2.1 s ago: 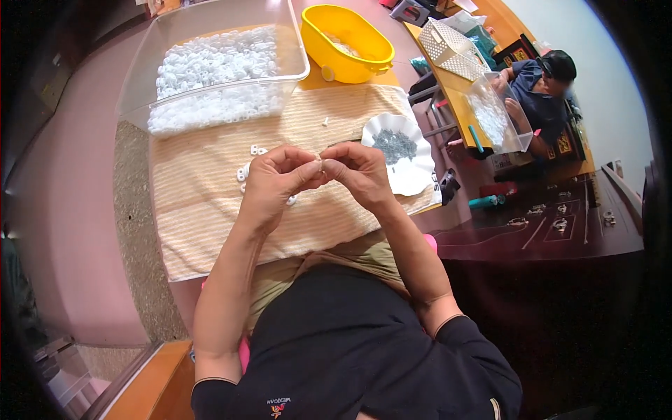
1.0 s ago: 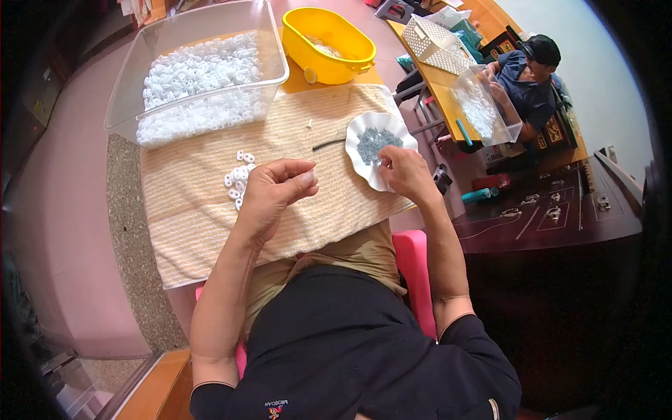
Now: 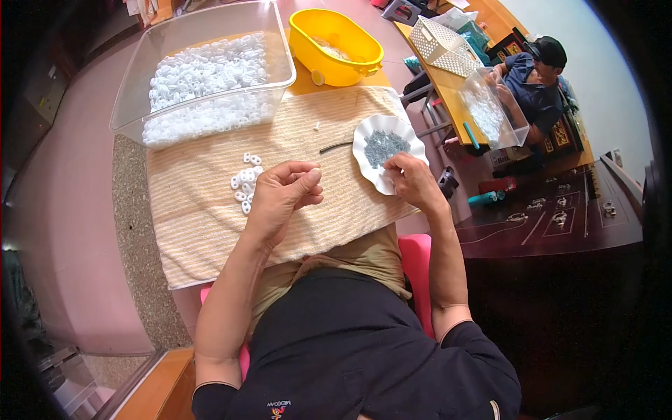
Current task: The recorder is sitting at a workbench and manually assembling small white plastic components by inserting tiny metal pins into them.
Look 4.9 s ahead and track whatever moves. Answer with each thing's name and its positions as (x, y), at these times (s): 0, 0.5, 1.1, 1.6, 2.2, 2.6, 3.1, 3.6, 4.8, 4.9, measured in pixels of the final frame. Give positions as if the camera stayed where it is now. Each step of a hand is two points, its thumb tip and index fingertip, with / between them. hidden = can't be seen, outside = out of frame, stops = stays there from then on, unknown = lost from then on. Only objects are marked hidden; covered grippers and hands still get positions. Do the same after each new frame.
small white plastic base piece: (318, 170) (333, 181) (337, 185) (336, 185) (334, 185) (335, 185) (333, 183) (326, 180) (336, 186) (334, 185)
left hand: (315, 173)/(318, 170) (329, 181)/(327, 177) (335, 186)/(333, 185) (337, 186)/(333, 188) (336, 186)/(331, 187) (336, 188)/(331, 189) (331, 185)/(328, 186) (327, 182)/(322, 184) (333, 186)/(330, 187) (332, 186)/(329, 184)
right hand: (393, 170)/(390, 166) (367, 177)/(365, 171) (344, 187)/(341, 182) (346, 181)/(338, 184) (342, 183)/(337, 184) (344, 183)/(338, 187) (339, 184)/(334, 185) (371, 169)/(371, 168) (343, 190)/(338, 185) (345, 185)/(340, 182)

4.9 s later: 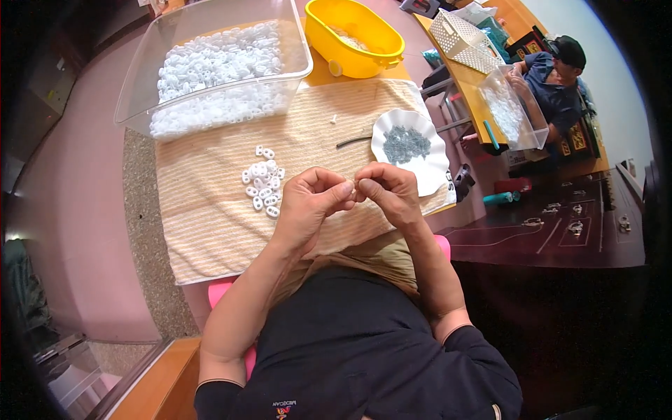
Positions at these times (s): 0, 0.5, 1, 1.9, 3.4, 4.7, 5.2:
small white plastic base piece: (351, 183) (344, 179) (345, 182) (345, 183) (344, 184) (293, 143) (296, 145)
left hand: (348, 184)/(346, 181) (343, 183)/(343, 174) (344, 187)/(345, 176) (344, 187)/(343, 179) (345, 186)/(345, 178) (290, 150)/(287, 139) (294, 151)/(292, 141)
right hand: (361, 183)/(356, 179) (361, 179)/(356, 174) (356, 181)/(351, 178) (356, 181)/(351, 179) (355, 181)/(346, 180) (309, 212)/(313, 202) (346, 191)/(337, 183)

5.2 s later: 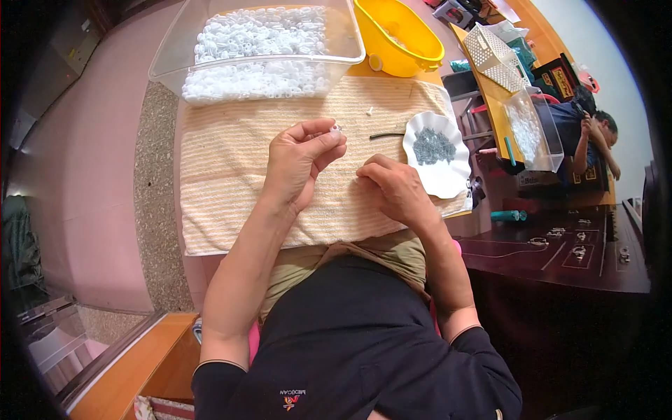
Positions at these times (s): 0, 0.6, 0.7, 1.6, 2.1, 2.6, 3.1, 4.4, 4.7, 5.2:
small white plastic base piece: (336, 129) (338, 132) (338, 132) (351, 148) (356, 156) (359, 159) (361, 163) (363, 167) stops
left hand: (333, 134)/(332, 124) (336, 135)/(334, 126) (336, 135)/(334, 126) (350, 149)/(348, 142) (354, 159)/(353, 150) (356, 162)/(356, 154) (359, 166)/(359, 159) (364, 169)/(363, 163) stops
right hand: (374, 182)/(367, 173) (359, 185)/(351, 175) (359, 186)/(352, 176) (370, 171)/(367, 155) (374, 169)/(369, 155) (376, 168)/(371, 153) (375, 172)/(370, 155) stops

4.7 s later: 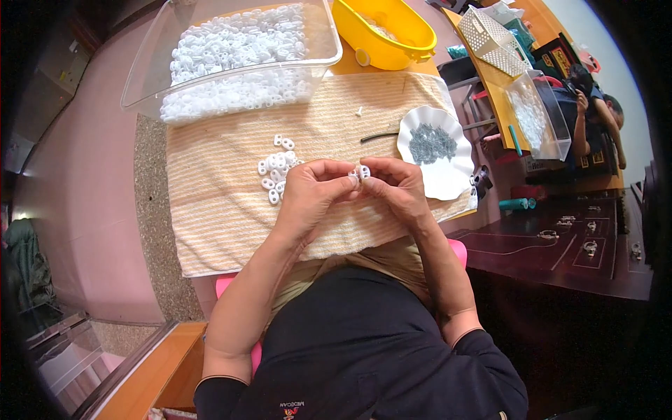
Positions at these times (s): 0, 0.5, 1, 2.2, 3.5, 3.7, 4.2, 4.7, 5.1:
small white plastic base piece: (354, 175) (356, 178) (358, 179) (371, 179) (365, 182) (364, 179) (357, 173) (355, 170) (349, 167)
white oval plastic cap with holes: (363, 172) (362, 175) (364, 176) (373, 178) (366, 181) (365, 179) (358, 172) (356, 169) (350, 166)
left hand: (355, 178)/(355, 171) (357, 181)/(357, 173) (357, 180)/(359, 173) (363, 177)/(363, 176) (361, 179)/(357, 181) (362, 178)/(358, 178) (349, 170)/(344, 170) (347, 166)/(345, 168) (341, 164)/(341, 164)
right hand: (367, 181)/(361, 162) (365, 184)/(358, 165) (367, 183)/(359, 167) (373, 186)/(367, 169) (367, 190)/(361, 173) (366, 187)/(358, 169) (454, 213)/(456, 194) unknown

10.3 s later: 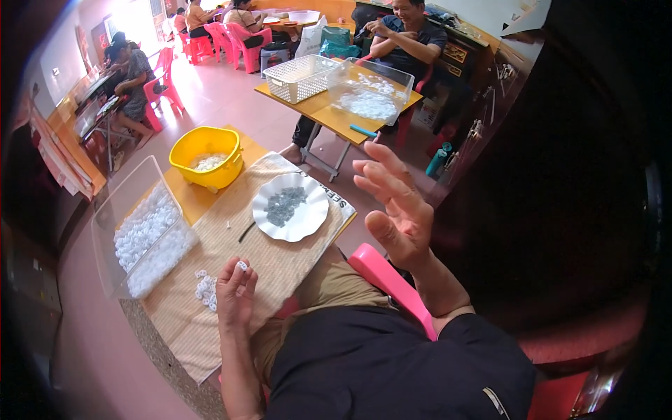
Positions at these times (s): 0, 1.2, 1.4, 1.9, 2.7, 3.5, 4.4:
small white plastic base piece: (243, 266) (255, 270) (261, 270) (265, 273) (272, 272) (280, 250) (223, 144)
white oval plastic cap with holes: (243, 266) (255, 270) (261, 270) (265, 273) (272, 272) (280, 250) (223, 144)
left hand: (238, 269)/(236, 259) (253, 271)/(251, 263) (259, 271)/(256, 262) (262, 275)/(258, 266) (268, 274)/(268, 270) (255, 262)/(261, 262) (248, 261)/(252, 261)
right hand: (368, 226)/(366, 165) (292, 257)/(278, 231) (284, 266)/(267, 244) (275, 275)/(262, 265) (275, 275)/(271, 272) (281, 252)/(280, 247) (225, 148)/(225, 143)

